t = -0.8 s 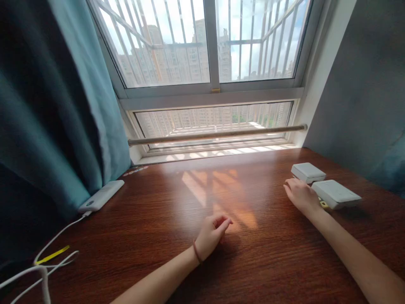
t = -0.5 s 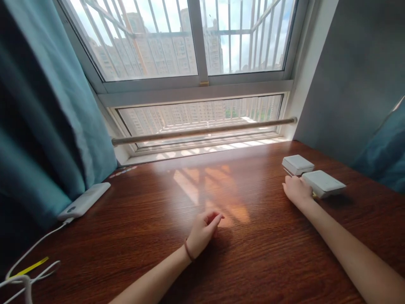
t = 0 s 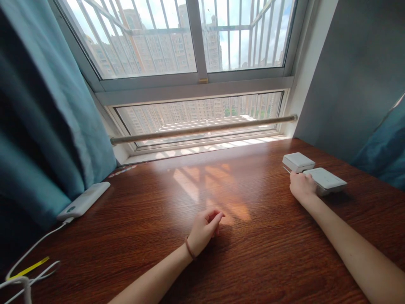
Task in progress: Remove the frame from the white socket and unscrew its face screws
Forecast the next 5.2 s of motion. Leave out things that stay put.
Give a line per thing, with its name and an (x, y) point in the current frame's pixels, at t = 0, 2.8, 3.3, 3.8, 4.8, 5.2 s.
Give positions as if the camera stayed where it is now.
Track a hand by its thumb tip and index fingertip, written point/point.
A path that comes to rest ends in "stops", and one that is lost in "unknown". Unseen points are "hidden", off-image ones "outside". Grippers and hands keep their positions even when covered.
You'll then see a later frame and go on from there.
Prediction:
white wall socket with back box: (325, 181) (287, 170) (232, 199) stops
white square socket frame: (325, 178) (287, 168) (232, 196) stops
yellow and gray screwdriver: (279, 213) (279, 213) (279, 213) (279, 213) (269, 197) (266, 180)
left hand: (224, 213)/(225, 220) (295, 197)/(280, 171) (230, 227)/(217, 198) (231, 226)/(220, 199) (234, 210)/(222, 178) (233, 208)/(224, 181)

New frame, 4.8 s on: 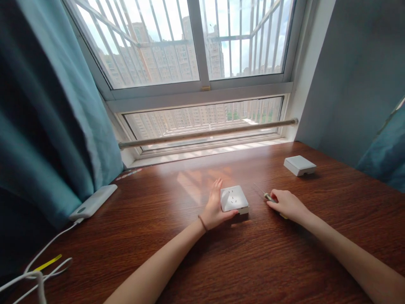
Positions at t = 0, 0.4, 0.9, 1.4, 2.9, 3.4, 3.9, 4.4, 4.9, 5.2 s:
white square socket frame: (234, 198) (232, 196) (232, 195) (232, 196) (247, 190) (267, 184) stops
yellow and gray screwdriver: (269, 198) (266, 182) (264, 185) (263, 190) (274, 186) (285, 176) (281, 179) stops
left hand: (236, 211)/(224, 181) (234, 210)/(226, 183) (235, 209)/(229, 187) (236, 212)/(228, 187) (242, 221)/(230, 190) (236, 212)/(229, 188) (240, 220)/(233, 193) (239, 223)/(230, 192) (238, 225)/(231, 194) (238, 226)/(229, 191)
right hand: (268, 200)/(271, 201) (276, 184)/(267, 179) (275, 187)/(265, 182) (269, 192)/(263, 191) (264, 194)/(264, 189) (280, 184)/(281, 184) (282, 184)/(284, 186) (283, 184)/(285, 186) (282, 184)/(285, 187) (280, 181)/(286, 185)

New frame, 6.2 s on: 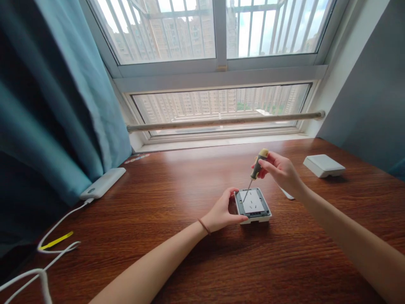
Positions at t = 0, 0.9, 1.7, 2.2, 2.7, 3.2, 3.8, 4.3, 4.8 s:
yellow and gray screwdriver: (256, 171) (251, 179) stops
right hand: (259, 160)/(257, 163) (255, 174)/(253, 163) (255, 178)/(251, 167) (257, 176)/(252, 165) (256, 176)/(252, 165) (252, 179)/(252, 163) (255, 174)/(253, 162) (253, 175)/(257, 164) (252, 176)/(255, 164)

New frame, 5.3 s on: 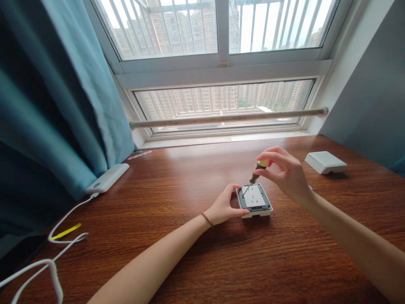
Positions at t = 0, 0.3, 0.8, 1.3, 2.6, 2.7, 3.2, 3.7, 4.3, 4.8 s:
right hand: (256, 170)/(256, 160) (259, 169)/(255, 153) (259, 168)/(256, 152) (259, 168)/(257, 152) stops

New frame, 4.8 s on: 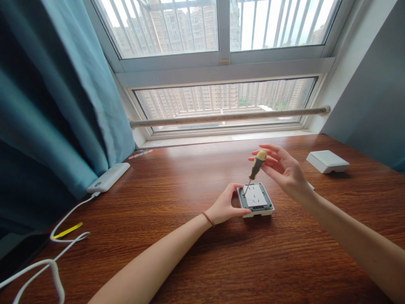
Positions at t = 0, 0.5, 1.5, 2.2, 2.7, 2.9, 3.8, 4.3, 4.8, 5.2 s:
yellow and gray screwdriver: (255, 170) (254, 171) (265, 168) (262, 170) (262, 170) (261, 170) (261, 171) (261, 173) (263, 170) (258, 173)
left hand: (251, 214)/(246, 189) (251, 215)/(246, 187) (247, 209)/(244, 197) (245, 197)/(245, 196) (244, 194)/(245, 194) (244, 195)/(245, 194) (244, 195)/(245, 196) (246, 198)/(249, 201) (253, 219)/(245, 188) (252, 217)/(247, 188)
right hand: (261, 167)/(260, 149) (260, 169)/(259, 150) (264, 159)/(269, 146) (261, 164)/(264, 148) (261, 165)/(262, 149) (261, 165)/(262, 149) (259, 167)/(259, 150) (259, 170)/(258, 153) (265, 166)/(266, 147) (260, 169)/(261, 151)

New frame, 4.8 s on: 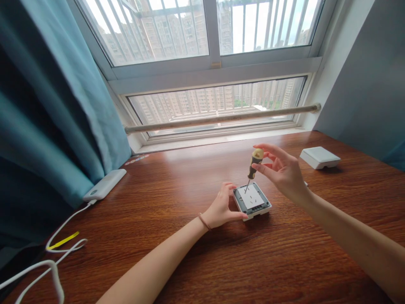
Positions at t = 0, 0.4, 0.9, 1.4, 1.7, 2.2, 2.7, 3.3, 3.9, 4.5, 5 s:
white wall socket with back box: (252, 199) (252, 199) (251, 199) (252, 200) (251, 200) (251, 200) (252, 200) (251, 200) (251, 201) (253, 204) (254, 207)
yellow and gray screwdriver: (252, 170) (249, 173) (248, 172) (248, 173) (248, 171) (251, 170) (252, 168) (253, 169) (256, 175) (253, 178) (253, 179)
left hand: (248, 218)/(240, 188) (247, 216)/(242, 188) (246, 216)/(241, 187) (246, 216)/(241, 188) (246, 216)/(241, 188) (247, 215)/(241, 188) (246, 216)/(241, 188) (246, 217)/(240, 188) (244, 209)/(241, 200) (239, 197)/(240, 199) (242, 205)/(242, 205)
right hand: (254, 166)/(254, 147) (250, 169)/(250, 152) (250, 169)/(250, 152) (250, 169)/(247, 154) (250, 168)/(249, 152) (254, 161)/(254, 149) (254, 158)/(256, 148) (257, 157)/(255, 144) (251, 164)/(249, 153) (249, 167)/(246, 155) (248, 169)/(245, 157)

